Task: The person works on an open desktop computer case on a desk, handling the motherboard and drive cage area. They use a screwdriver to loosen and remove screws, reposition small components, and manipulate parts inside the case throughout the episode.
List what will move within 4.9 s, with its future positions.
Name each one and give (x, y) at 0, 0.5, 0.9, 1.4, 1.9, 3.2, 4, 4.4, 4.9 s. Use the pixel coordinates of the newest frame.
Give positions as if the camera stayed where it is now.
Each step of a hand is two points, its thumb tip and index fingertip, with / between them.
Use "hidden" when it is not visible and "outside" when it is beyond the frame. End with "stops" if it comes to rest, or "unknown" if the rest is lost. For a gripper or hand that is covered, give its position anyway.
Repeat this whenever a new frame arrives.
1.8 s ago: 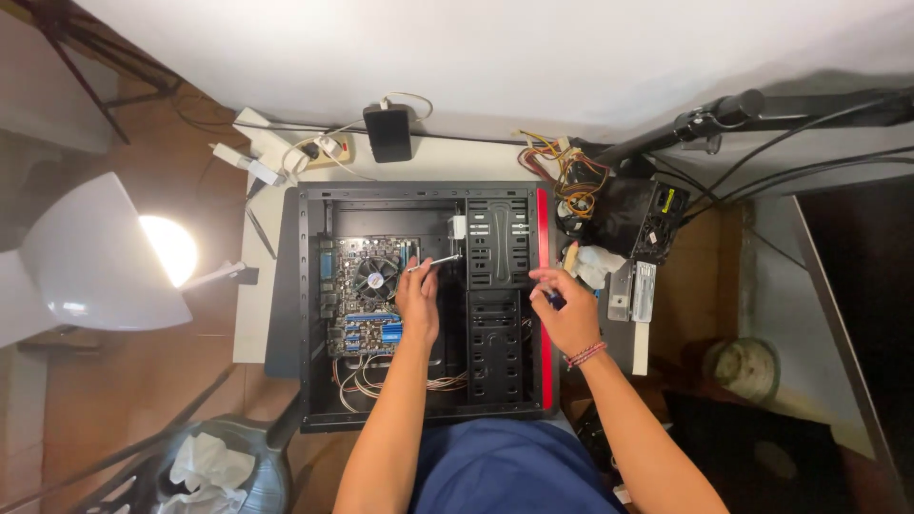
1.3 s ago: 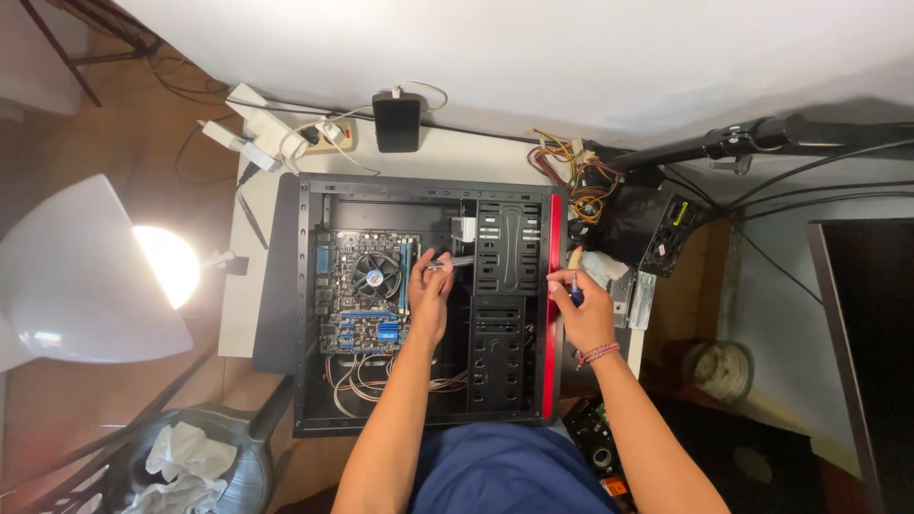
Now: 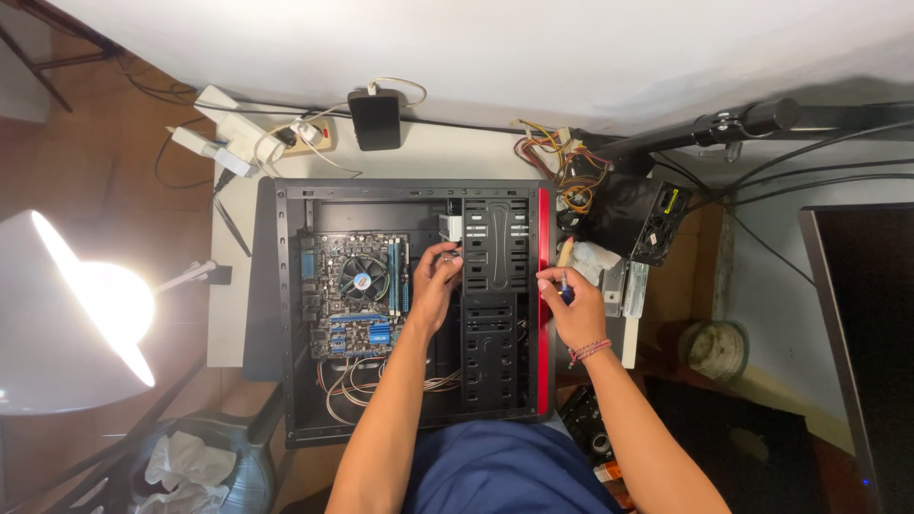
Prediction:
small blue-handled screwdriver: (564, 290) (568, 288) hidden hidden hidden (589, 274) (515, 279) (497, 273) (492, 271)
left hand: (457, 261)/(452, 246) (460, 260)/(464, 247) (460, 260)/(467, 245) (460, 263)/(469, 258) stops
right hand: (542, 283)/(540, 276) (544, 279)/(543, 274) (564, 264)/(563, 264) (557, 266)/(554, 263) (557, 269)/(553, 265) (570, 257)/(571, 256) (488, 271)/(494, 261) (472, 268)/(476, 259) (469, 271)/(474, 263)

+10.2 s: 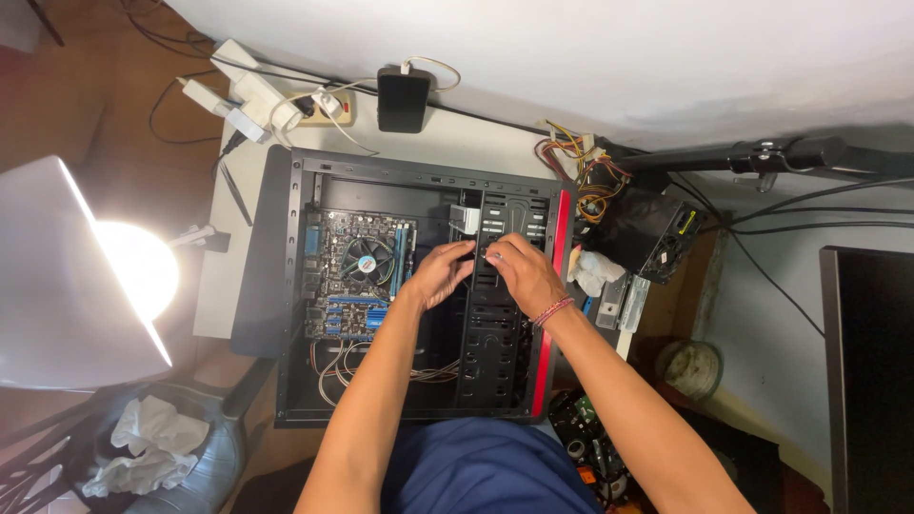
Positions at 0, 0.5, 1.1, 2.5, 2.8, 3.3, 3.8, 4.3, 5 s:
small blue-handled screwdriver: hidden hidden hidden (491, 274) (512, 270) (492, 271) (491, 271) (490, 268) (494, 256)
right hand: (490, 260)/(491, 253) (493, 261)/(493, 254) (488, 257)/(492, 252) (486, 280)/(493, 261) (513, 284)/(513, 240) (493, 281)/(490, 259) (491, 280)/(487, 258) (490, 271)/(490, 257) (485, 259)/(495, 255)

